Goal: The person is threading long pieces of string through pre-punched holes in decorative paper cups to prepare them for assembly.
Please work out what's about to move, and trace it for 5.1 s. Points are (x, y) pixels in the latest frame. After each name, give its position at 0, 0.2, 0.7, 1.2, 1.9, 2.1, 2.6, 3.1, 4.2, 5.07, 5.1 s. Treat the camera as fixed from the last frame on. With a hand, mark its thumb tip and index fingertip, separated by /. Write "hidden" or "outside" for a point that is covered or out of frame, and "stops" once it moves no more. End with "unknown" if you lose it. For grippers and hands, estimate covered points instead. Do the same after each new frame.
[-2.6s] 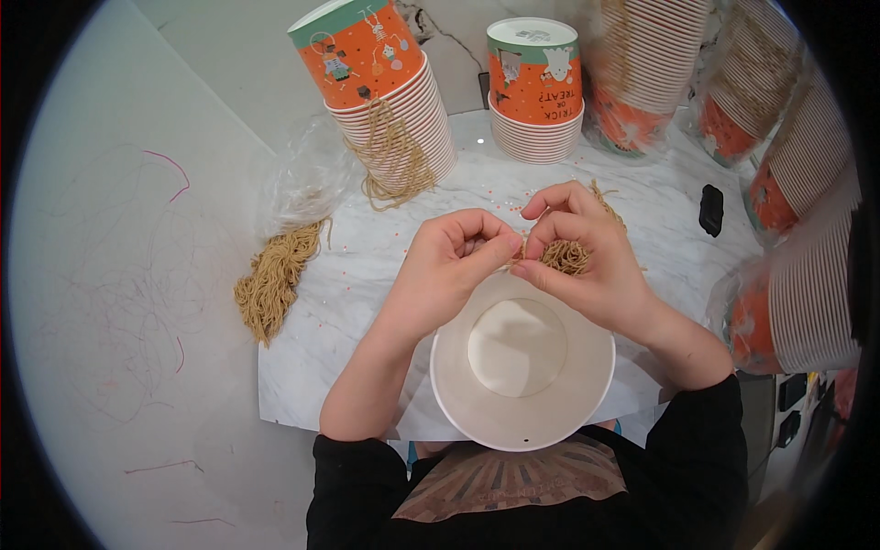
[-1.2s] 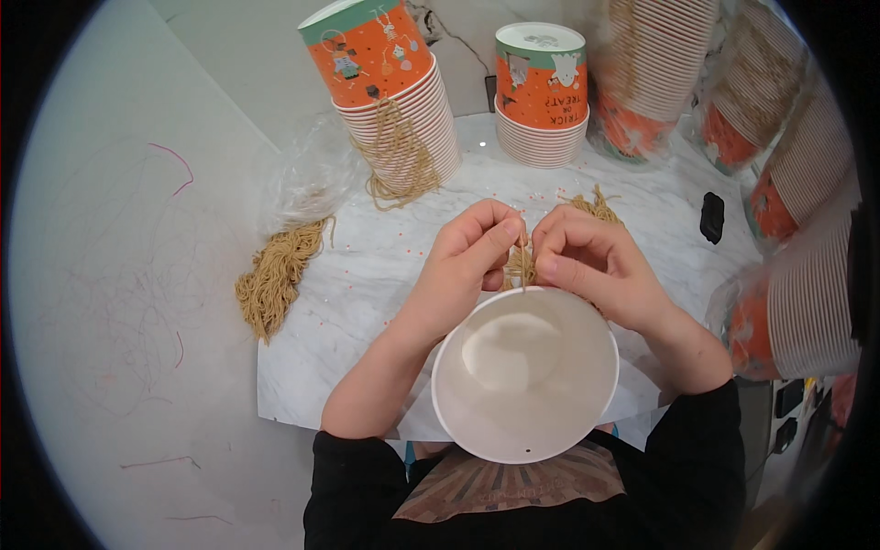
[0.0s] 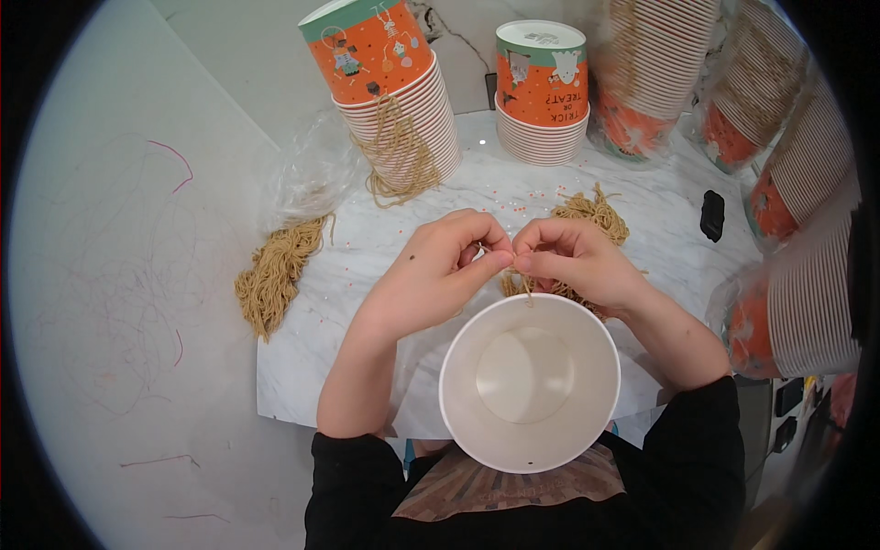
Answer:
orange Halloween paper cup: (529, 381) (531, 381) (530, 380) (529, 384) (523, 387) (526, 385) (524, 379) (538, 339) (525, 318) stops
piece of tan string: (512, 261) (507, 262) (494, 258) (489, 262) (516, 277) (534, 259) (634, 271) (668, 222) (550, 264) (544, 281) (544, 282)
left hand: (505, 259)/(498, 258) (500, 255)/(493, 254) (481, 249)/(472, 250) (471, 251)/(460, 248) (508, 249)/(500, 238) (518, 302)/(513, 271) (474, 475)/(527, 461) (503, 417)/(549, 391) (528, 286)/(532, 260) (522, 282)/(521, 292) (523, 282)/(521, 292)
right hand: (519, 261)/(519, 266) (517, 262)/(516, 268) (525, 274)/(520, 280) (526, 292)/(522, 294) (519, 250)/(501, 276) (547, 216)/(532, 244) (718, 120)/(705, 102) (746, 129)/(723, 123) (574, 279)/(570, 262) (572, 290)/(571, 278) (570, 289)/(570, 277)

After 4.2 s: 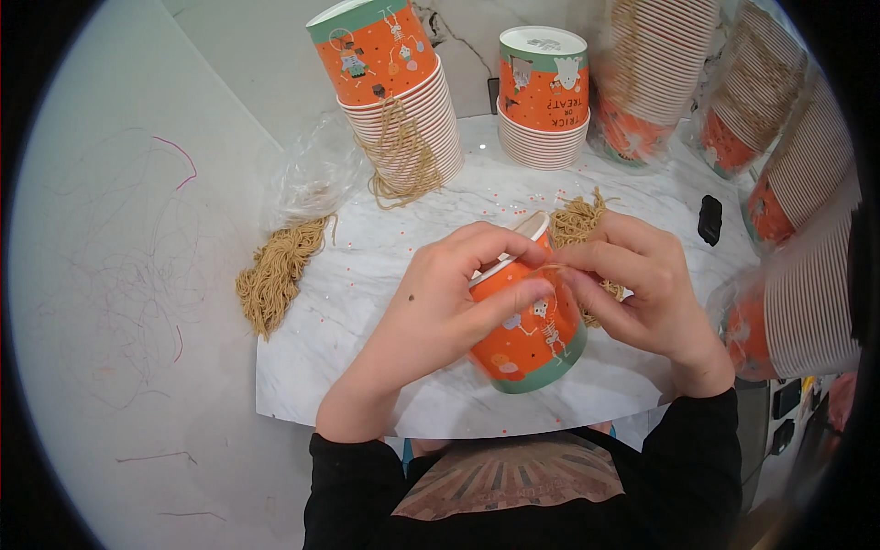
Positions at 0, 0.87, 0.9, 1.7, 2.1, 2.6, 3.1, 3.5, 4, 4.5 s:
orange Halloween paper cup: (525, 316) (526, 319) (526, 319) (524, 319) (527, 319) (526, 319) (528, 301) (533, 296) (537, 302) (538, 309)
piece of tan string: (550, 264) (545, 280) (544, 280) (549, 283) (552, 282) (560, 279) (592, 210) (577, 217) (560, 245) (549, 266)
left hand: (528, 285)/(532, 260) (523, 281)/(522, 291) (524, 281)/(522, 291) (525, 285)/(521, 295) (527, 288)/(524, 297) (531, 295)/(529, 298) (509, 284)/(510, 223) (509, 282)/(523, 223) (512, 277)/(528, 228) (520, 288)/(537, 224)
right hand: (574, 278)/(570, 262) (571, 288)/(571, 277) (570, 288)/(570, 276) (574, 282)/(578, 269) (574, 280)/(576, 271) (582, 270)/(580, 260) (614, 207)/(601, 199) (596, 219)/(595, 208) (579, 254)/(582, 246) (571, 277)/(573, 264)

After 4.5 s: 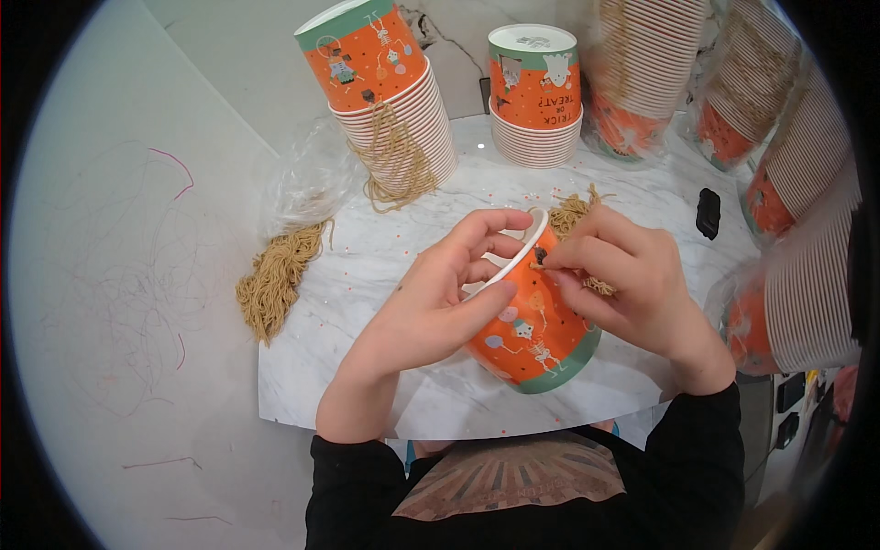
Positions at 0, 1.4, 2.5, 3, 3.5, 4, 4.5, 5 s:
orange Halloween paper cup: (531, 309) (528, 311) (530, 324) (530, 345) (553, 367) (554, 375) (528, 372) (524, 369)
piece of tan string: (540, 267) (534, 234) (534, 269) (540, 270) (502, 399) (484, 410) (466, 332) (450, 356)
left hand: (512, 289)/(528, 225) (520, 266)/(538, 256) (518, 283)/(521, 275) (513, 282)/(510, 275) (520, 297)/(518, 294) (527, 290)/(535, 248) (480, 258)/(496, 235) (473, 282)/(469, 264)
right hand: (563, 277)/(564, 264) (560, 279)/(561, 260) (562, 285)/(560, 265) (562, 268)/(549, 258) (553, 304)/(556, 284) (554, 299)/(552, 290) (523, 293)/(520, 284) (521, 283)/(521, 273)

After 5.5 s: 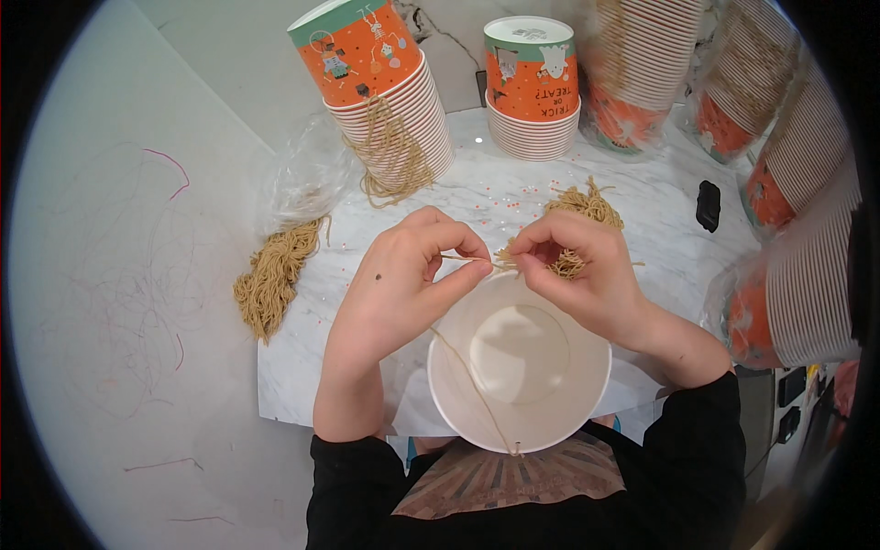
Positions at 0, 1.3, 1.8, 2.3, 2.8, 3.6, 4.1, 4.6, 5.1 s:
orange Halloween paper cup: (520, 360) (520, 366) (520, 370) (524, 375) (521, 374) (522, 376) (523, 379) (521, 376) (518, 369)
piece of tan string: (448, 344) (448, 346) (448, 341) (464, 338) (472, 333) (472, 334) (472, 337) stops
left hand: (482, 273)/(479, 258) (500, 275)/(512, 261) (501, 269)/(502, 265) (516, 263)/(513, 273) (517, 268)/(520, 276) (516, 275)/(519, 282) (513, 286)/(513, 287) (520, 277)/(522, 272) (520, 265)/(523, 258)
right hand: (526, 265)/(523, 254) (531, 272)/(537, 252) (528, 280)/(539, 265) (519, 291)/(534, 274) (539, 281)/(539, 272) (536, 288)/(538, 277) (536, 294)/(538, 283) (536, 288)/(538, 276) (538, 275)/(539, 262)

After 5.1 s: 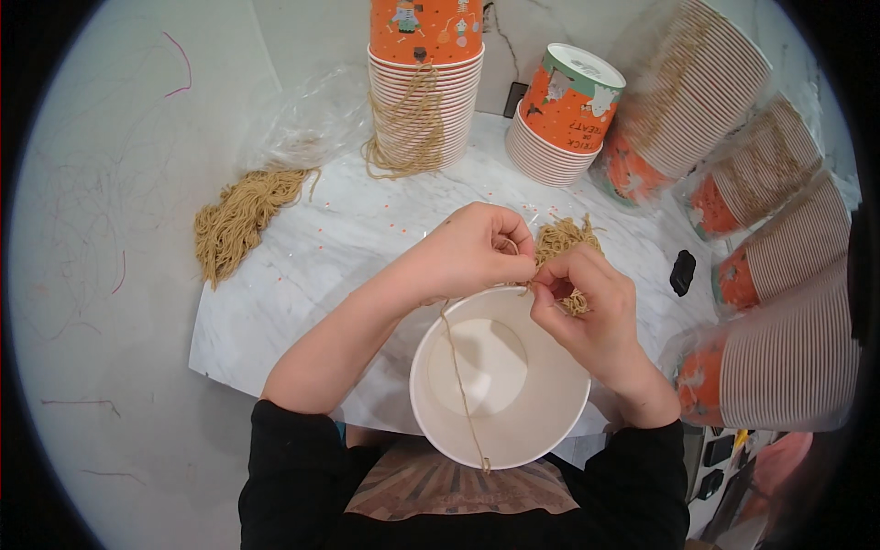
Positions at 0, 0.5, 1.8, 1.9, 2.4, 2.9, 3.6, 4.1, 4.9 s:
orange Halloween paper cup: (498, 377) (497, 373) (503, 359) (506, 359) (503, 357) (495, 354) (494, 358) (492, 364) (495, 377)
left hand: (524, 275)/(527, 270) (527, 272)/(534, 266) (539, 256)/(539, 247) (536, 253)/(535, 245) (532, 249)/(528, 237) (514, 258)/(519, 259) (531, 253)/(523, 261) (525, 254)/(518, 263) (526, 256)/(520, 255)
right hand: (539, 290)/(547, 278) (542, 287)/(549, 274) (553, 263)/(560, 257) (552, 263)/(557, 255) (544, 260)/(545, 255) (544, 258)/(542, 256) (534, 279)/(545, 269) (538, 283)/(547, 278) (548, 302)/(554, 296)

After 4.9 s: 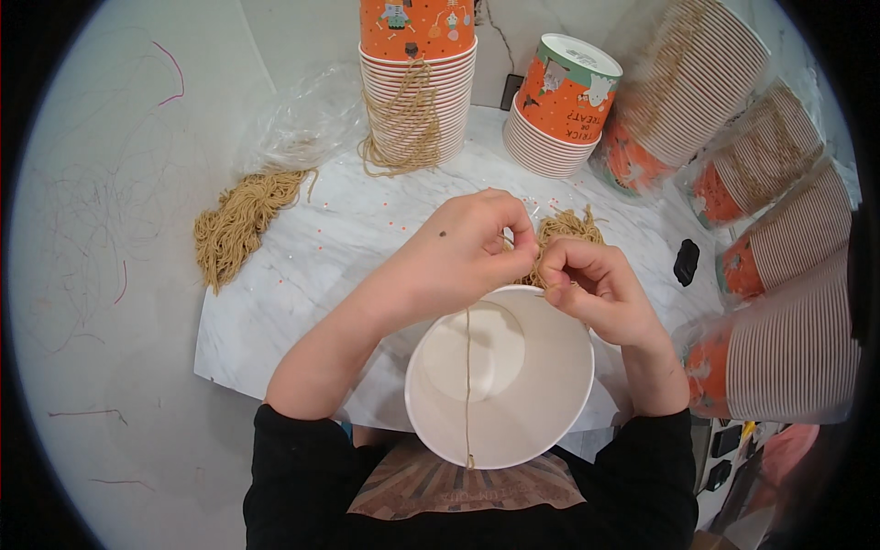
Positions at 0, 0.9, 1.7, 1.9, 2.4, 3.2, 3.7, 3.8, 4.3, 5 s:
orange Halloween paper cup: (498, 374) (479, 361) (479, 355) (476, 350) (479, 353) (476, 347) (512, 272) (505, 244) (405, 97) outside
piece of tan string: (467, 337) (429, 332) (434, 322) (433, 315) (431, 322) (433, 325) (441, 151) (437, 138) (417, 83) (396, 30)
left hand: (525, 251)/(520, 250) (529, 237)/(520, 233) (499, 229)/(490, 225) (484, 211)/(475, 211) (482, 214)/(474, 214) (462, 221)/(471, 199) (425, 179)/(466, 170) (414, 140)/(457, 134) (307, 97)/(359, 76) (253, 117)/(274, 112)
right hand: (550, 297)/(556, 291) (535, 250)/(524, 247) (525, 249)/(515, 251) (525, 256)/(516, 259) (528, 265)/(521, 264) (572, 349)/(559, 339) (597, 228)/(567, 220) (585, 231)/(568, 195) (478, 219)/outside outside

